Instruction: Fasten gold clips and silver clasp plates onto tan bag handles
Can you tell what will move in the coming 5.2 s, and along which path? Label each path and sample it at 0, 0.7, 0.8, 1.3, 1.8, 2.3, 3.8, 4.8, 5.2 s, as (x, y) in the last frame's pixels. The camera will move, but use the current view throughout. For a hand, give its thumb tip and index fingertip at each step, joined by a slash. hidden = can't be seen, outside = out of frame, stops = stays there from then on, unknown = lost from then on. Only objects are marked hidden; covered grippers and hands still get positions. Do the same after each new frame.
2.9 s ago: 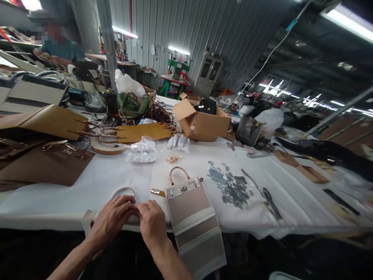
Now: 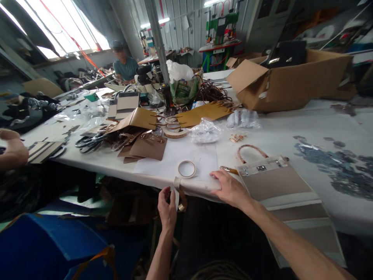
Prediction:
beige strap: (177, 194) (183, 197) (191, 197) (207, 223) (250, 244) (323, 229) (217, 213) (205, 219) (202, 224)
left hand: (173, 191)/(169, 188) (186, 194)/(186, 202) (193, 198)/(192, 208) (211, 244)/(188, 237) (237, 239)/(232, 204) (339, 232)/(333, 242) (266, 178)/(268, 188) (257, 196)/(249, 166) (249, 200)/(248, 174)
right hand: (213, 190)/(210, 176) (218, 190)/(215, 172) (218, 190)/(214, 174) (232, 210)/(233, 212) (279, 237)/(280, 240) (334, 231)/(325, 229) (282, 162)/(280, 165) (274, 181)/(268, 168) (259, 195)/(249, 181)

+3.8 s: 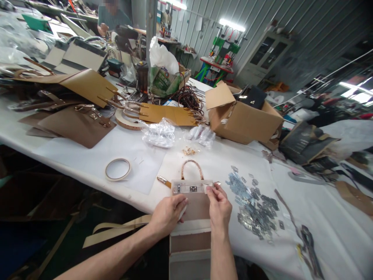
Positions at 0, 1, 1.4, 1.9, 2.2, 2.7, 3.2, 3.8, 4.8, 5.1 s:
beige strap: (125, 229) (94, 243) (83, 252) (99, 245) (85, 252) (83, 260) (84, 253) (78, 246) (82, 251) (122, 263)
left hand: (188, 200)/(186, 211) (167, 220)/(175, 185) (158, 224)/(170, 193) (168, 232)/(165, 240) (171, 232)/(162, 244) (164, 249)/(163, 262) (159, 236)/(165, 240) (146, 220)/(149, 183) (150, 235)/(151, 246) (151, 232)/(149, 240)
right hand: (209, 187)/(209, 188) (188, 208)/(189, 193) (168, 221)/(165, 203) (170, 232)/(166, 232) (176, 253)/(167, 254) (197, 192)/(197, 192) (194, 189)/(196, 182) (196, 182)/(197, 179) (162, 232)/(158, 239) (157, 253)/(153, 260)

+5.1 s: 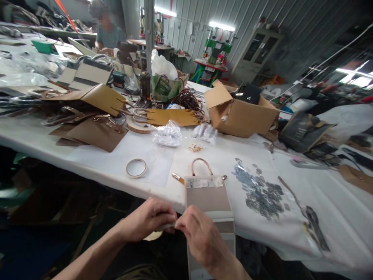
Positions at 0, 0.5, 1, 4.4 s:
beige strap: (156, 233) (120, 217) (119, 216) hidden
folded tan bag panel: (98, 99) (98, 99) (98, 99) (136, 89)
left hand: (174, 209)/(173, 218) (128, 181)/(131, 180) (122, 172)/(122, 170) (87, 35)/(77, 28)
right hand: (181, 224)/(179, 229) (197, 182)/(198, 183) (193, 180)/(196, 182) unknown

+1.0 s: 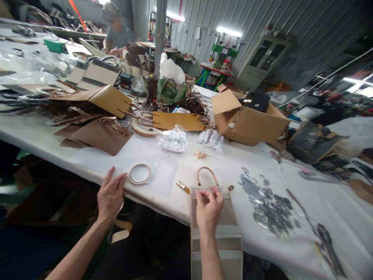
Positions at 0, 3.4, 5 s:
folded tan bag panel: (105, 100) (144, 90) (92, 84)
left hand: (126, 178)/(126, 175) (101, 39)/(91, 30) (158, 120)/(153, 120)

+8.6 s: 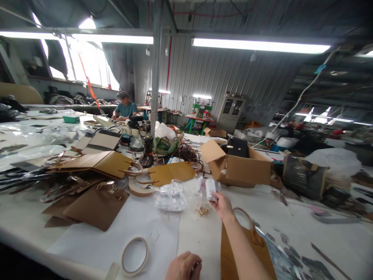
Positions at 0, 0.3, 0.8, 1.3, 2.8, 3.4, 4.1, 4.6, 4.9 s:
flat tan bag panel with handles: (248, 257) (248, 257) (248, 257) (248, 257) outside outside (291, 268) stops
white paper wrapper of gold clips: (211, 190) (206, 223) (207, 234) (208, 231) (207, 221) (206, 221) (210, 208) (214, 195) (215, 197)
left hand: (198, 269)/(201, 268) (200, 223)/(195, 215) (209, 235)/(208, 223) unknown
right hand: (212, 192)/(212, 192) (212, 228)/(210, 217) (211, 233)/(210, 228) (212, 230)/(214, 227) (260, 234)/(256, 228) (257, 223)/(254, 215) (227, 205)/(225, 192) (229, 195)/(222, 189) (231, 194)/(228, 190)

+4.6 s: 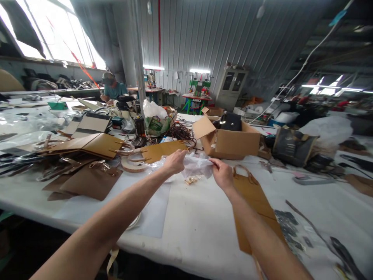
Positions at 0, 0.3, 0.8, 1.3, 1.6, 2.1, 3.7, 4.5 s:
white paper wrapper of gold clips: (197, 166) (199, 168) (201, 166) (183, 165) (176, 196) (180, 222) (153, 223) (153, 223)
white paper packet: hidden hidden hidden hidden hidden hidden (192, 153) (201, 190)
left hand: (180, 166)/(189, 155) (178, 166)/(183, 165) (185, 157)/(188, 155) (165, 164)/(164, 165) (158, 200)/(160, 195) (162, 214)/(162, 214) (189, 157)/(190, 155) (196, 194)/(199, 195)
right hand: (212, 165)/(207, 161) (215, 164)/(213, 161) (222, 157)/(221, 154) (211, 179)/(215, 174) (210, 178)/(210, 179) (208, 155)/(207, 155) (203, 194)/(203, 185) (211, 187)/(209, 186)

